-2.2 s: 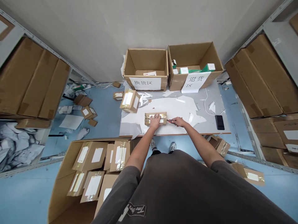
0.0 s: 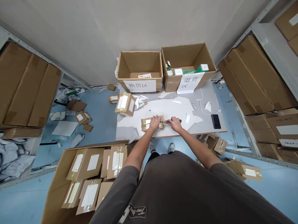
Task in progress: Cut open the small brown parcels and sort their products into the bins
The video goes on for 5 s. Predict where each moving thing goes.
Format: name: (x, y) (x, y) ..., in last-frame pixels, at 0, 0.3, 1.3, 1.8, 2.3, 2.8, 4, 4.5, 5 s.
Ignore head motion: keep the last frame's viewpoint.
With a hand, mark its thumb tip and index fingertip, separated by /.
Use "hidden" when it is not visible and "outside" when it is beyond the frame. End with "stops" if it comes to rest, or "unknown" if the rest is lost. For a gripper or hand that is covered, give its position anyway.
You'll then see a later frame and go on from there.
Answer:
red and black utility knife: (170, 122) (171, 123) (173, 120) (181, 121) (193, 121) stops
left hand: (157, 121)/(160, 118) (158, 122)/(160, 120) (157, 124)/(160, 121) (156, 124)/(157, 121) (152, 127)/(153, 122) (152, 126)/(153, 121) (150, 128)/(150, 122) (151, 135)/(150, 127) (146, 121)/(146, 116)
right hand: (167, 123)/(167, 121) (168, 124)/(167, 121) (171, 121)/(170, 119) (182, 115)/(181, 118) (193, 117)/(193, 120) (188, 118)/(187, 117) (164, 127)/(163, 118) (159, 128)/(160, 122) (156, 127)/(155, 120)

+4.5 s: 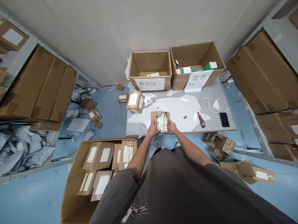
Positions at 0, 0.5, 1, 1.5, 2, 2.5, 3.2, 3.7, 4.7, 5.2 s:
small brown taped parcel: (161, 123) (157, 122) (149, 121) (149, 121) (148, 122) (149, 123) stops
crumpled white packing paper: hidden hidden hidden hidden hidden hidden (150, 119) (152, 118) (153, 124) (147, 108)
left hand: (159, 131)/(158, 123) (155, 117)/(155, 112) (143, 109)/(143, 107) (144, 119)/(146, 116) (152, 124)/(148, 120) (150, 124)/(148, 123) (153, 121)/(149, 119) (154, 118)/(151, 120) (151, 124)/(151, 122) (147, 105)/(146, 103)
right hand: (167, 124)/(168, 119) (164, 123)/(163, 117) (157, 121)/(156, 116) (157, 121)/(158, 116) (155, 122)/(155, 118) (155, 123)/(155, 118) stops

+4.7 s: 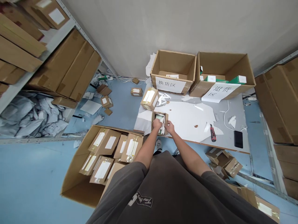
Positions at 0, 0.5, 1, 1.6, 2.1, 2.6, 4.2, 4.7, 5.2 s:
green and white product box: (160, 121) (160, 121) (160, 121) (160, 120) (161, 120) (158, 120) (155, 118) (153, 114) (151, 107)
crumpled white packing paper: (162, 125) (161, 108) (163, 98) hidden hidden hidden hidden hidden hidden
white paper strip: hidden hidden hidden hidden (160, 117) (158, 115) (156, 111) (163, 108) (170, 98)
left hand: (161, 124)/(161, 122) (161, 105)/(161, 103) (164, 93)/(160, 89) (163, 123)/(159, 119) (164, 126)/(158, 123) (162, 124)/(155, 118) (159, 121)/(152, 114) (159, 118)/(152, 113) (157, 114)/(151, 109)

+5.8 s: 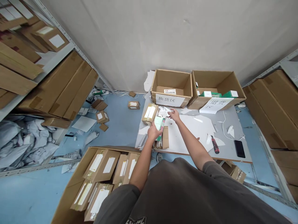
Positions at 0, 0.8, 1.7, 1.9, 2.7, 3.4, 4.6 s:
green and white product box: (158, 124) (194, 133) (203, 132) (202, 132) (198, 125) (198, 124) (195, 125)
left hand: (162, 130)/(155, 123) (192, 139)/(195, 128) (207, 137)/(199, 123) (206, 137)/(200, 123) (202, 133)/(194, 125) stops
right hand: (167, 113)/(170, 109) (192, 139)/(194, 132) (203, 141)/(202, 133) (203, 142)/(202, 133) (196, 135)/(201, 127) (196, 135)/(200, 130) (194, 136)/(200, 131)

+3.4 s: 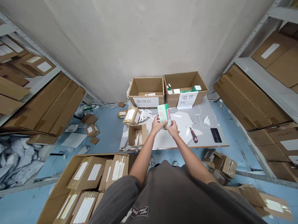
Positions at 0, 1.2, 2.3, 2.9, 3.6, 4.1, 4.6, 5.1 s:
green and white product box: (164, 116) (161, 117) (162, 117) (162, 118) (161, 126) (160, 131) (158, 130) (158, 128)
left hand: (168, 122)/(161, 115) (168, 122)/(160, 117) (166, 120)/(159, 115) (164, 124)/(161, 116) (163, 131)/(160, 122) (161, 134)/(158, 128) (161, 134)/(155, 126) (160, 133)/(158, 126)
right hand: (164, 125)/(168, 121) (162, 126)/(168, 122) (161, 128)/(168, 120) (163, 130)/(164, 124) (161, 132)/(162, 127) (162, 136)/(162, 129) (159, 130)/(158, 123) (159, 129)/(159, 124)

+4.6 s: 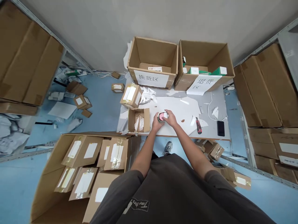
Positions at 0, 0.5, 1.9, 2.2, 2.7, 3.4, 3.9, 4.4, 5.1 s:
green and white product box: (162, 118) (162, 117) (162, 117) (162, 117) (163, 117) (161, 117) (162, 119) (165, 125) (165, 125)
pink bottle: hidden hidden (162, 117) (162, 117) (162, 117) (161, 116) (165, 113) (172, 103) (179, 103)
left hand: (164, 122)/(158, 112) (165, 122)/(163, 113) (163, 122)/(161, 113) (161, 121)/(161, 113) (162, 122)/(162, 113) (162, 123)/(162, 113) (165, 122)/(162, 113) (171, 114)/(166, 102) (174, 117)/(172, 102)
right hand: (163, 117)/(163, 109) (164, 117)/(163, 111) (164, 119)/(163, 112) (164, 110)/(164, 109) (164, 113)/(165, 112) (161, 121)/(163, 115) (163, 112)/(168, 107) (171, 97)/(175, 94) (186, 103)/(190, 86)

